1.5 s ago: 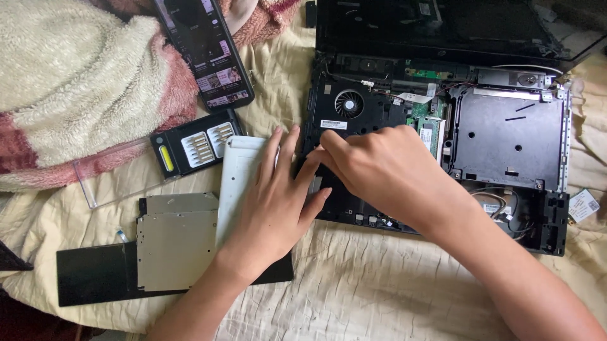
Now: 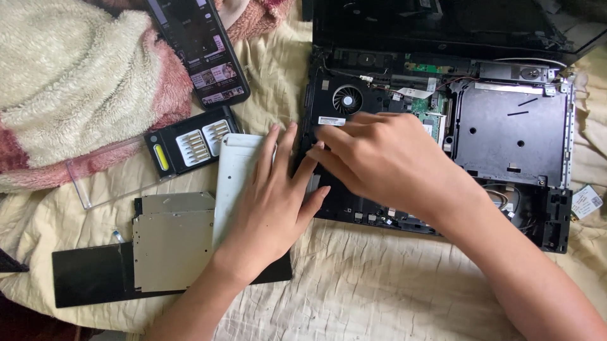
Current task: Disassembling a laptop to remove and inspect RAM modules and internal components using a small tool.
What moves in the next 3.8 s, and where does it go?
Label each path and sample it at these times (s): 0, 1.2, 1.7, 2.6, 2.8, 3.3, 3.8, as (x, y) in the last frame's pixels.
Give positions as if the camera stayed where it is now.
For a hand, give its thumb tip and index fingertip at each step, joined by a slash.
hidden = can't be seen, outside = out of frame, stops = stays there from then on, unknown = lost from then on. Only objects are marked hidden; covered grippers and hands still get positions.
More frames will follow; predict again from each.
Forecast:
right hand: (321, 151)/(334, 145) (318, 151)/(339, 151) (333, 154)/(318, 142) (321, 152)/(326, 147) (327, 152)/(311, 139) (336, 162)/(306, 135) (332, 153)/(313, 135)

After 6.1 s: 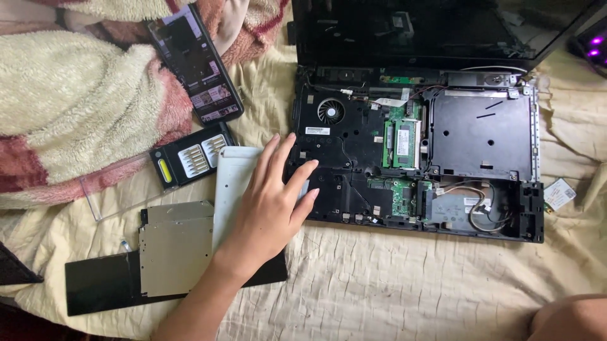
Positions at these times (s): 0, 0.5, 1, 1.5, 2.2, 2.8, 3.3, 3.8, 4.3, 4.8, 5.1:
left hand: (315, 190)/(315, 163) (320, 194)/(311, 148) (324, 199)/(322, 153) (356, 234)/(354, 195) (355, 231)/(354, 195) (349, 224)/(350, 193) stops

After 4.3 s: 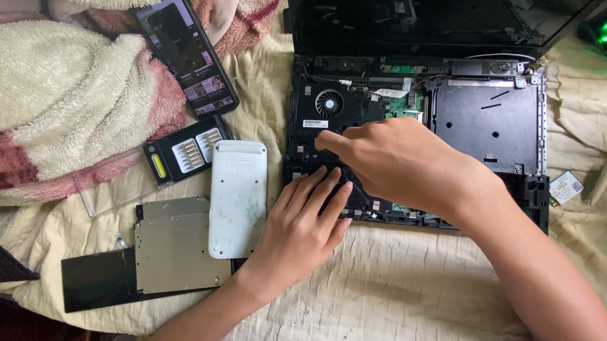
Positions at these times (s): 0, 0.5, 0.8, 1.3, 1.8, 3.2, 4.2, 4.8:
right hand: (367, 156)/(327, 141) (372, 154)/(327, 136) (333, 149)/(358, 148) (353, 145)/(317, 132) (357, 146)/(313, 130) (349, 159)/(348, 148) (334, 152)/(353, 150) (366, 156)/(318, 137)

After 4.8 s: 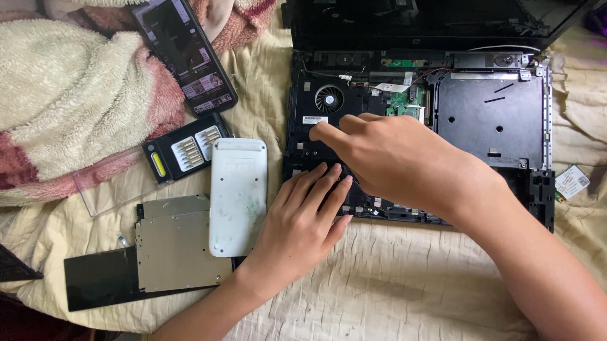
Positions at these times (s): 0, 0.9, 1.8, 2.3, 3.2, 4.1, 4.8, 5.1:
left hand: (349, 213)/(348, 179) (349, 213)/(348, 179) (348, 213)/(348, 179) (349, 212)/(349, 179) (349, 213)/(349, 178) (357, 210)/(351, 179) (380, 192)/(359, 171) (373, 179)/(372, 162)
right hand: (367, 152)/(318, 134) (364, 146)/(325, 129) (338, 143)/(356, 144) (370, 157)/(326, 141) (357, 142)/(348, 142) (337, 141)/(342, 131) (373, 153)/(364, 132) (559, 178)/(565, 163)

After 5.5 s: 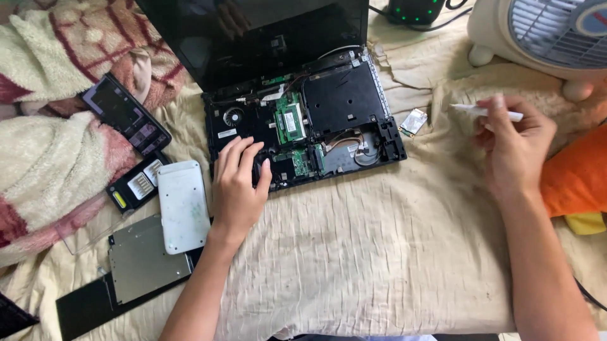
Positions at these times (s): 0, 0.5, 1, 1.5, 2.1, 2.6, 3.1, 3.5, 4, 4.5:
white precision screwdriver: (487, 112) (463, 120) (503, 114) (489, 125) (463, 132) (439, 147) (436, 155) (449, 157) (448, 93) (426, 79)
left hand: (265, 160)/(261, 143) (282, 165)/(280, 148) (301, 174)/(295, 151) (313, 189)/(313, 166) (310, 190)/(311, 172) (303, 197)/(306, 178) (310, 200)/(309, 176) (292, 201)/(286, 174) (309, 210)/(306, 192) (336, 178)/(342, 146)
right hand: (493, 94)/(485, 108) (459, 114)/(460, 113) (514, 95)/(502, 108) (499, 114)/(490, 119) (463, 132)/(464, 127) (440, 149)/(441, 146) (439, 153)/(439, 149) (456, 150)/(450, 151) (439, 90)/(442, 98) (415, 67)/(415, 86)

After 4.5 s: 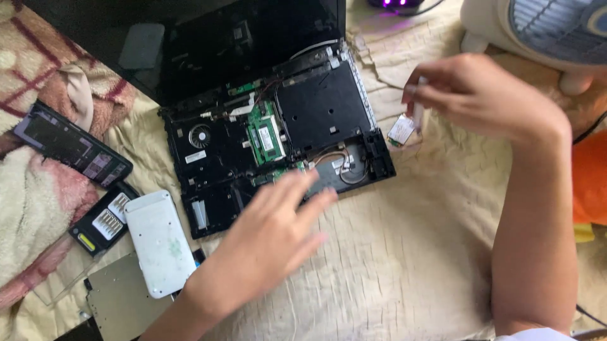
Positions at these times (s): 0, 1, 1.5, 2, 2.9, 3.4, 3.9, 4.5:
white precision screwdriver: (419, 106) (436, 86) (375, 117) (312, 147) (292, 143) (293, 146) (293, 148) (295, 142)
small wireless card with white label: (401, 130) (404, 91) (339, 214) (302, 173) stops
left hand: (324, 232)/(328, 190) (105, 180)/(100, 136) (167, 176)/(164, 134) (235, 170)/(230, 133) (259, 169)/(247, 125) (272, 187)/(250, 124) (274, 188)/(245, 118) (275, 186)/(239, 114)
right hand: (407, 92)/(407, 112) (399, 99)/(409, 92) (331, 215)/(328, 214) (300, 168)/(304, 164) (274, 152)/(281, 143) (275, 155)/(282, 149) (277, 154)/(283, 150) (277, 147)/(285, 146)

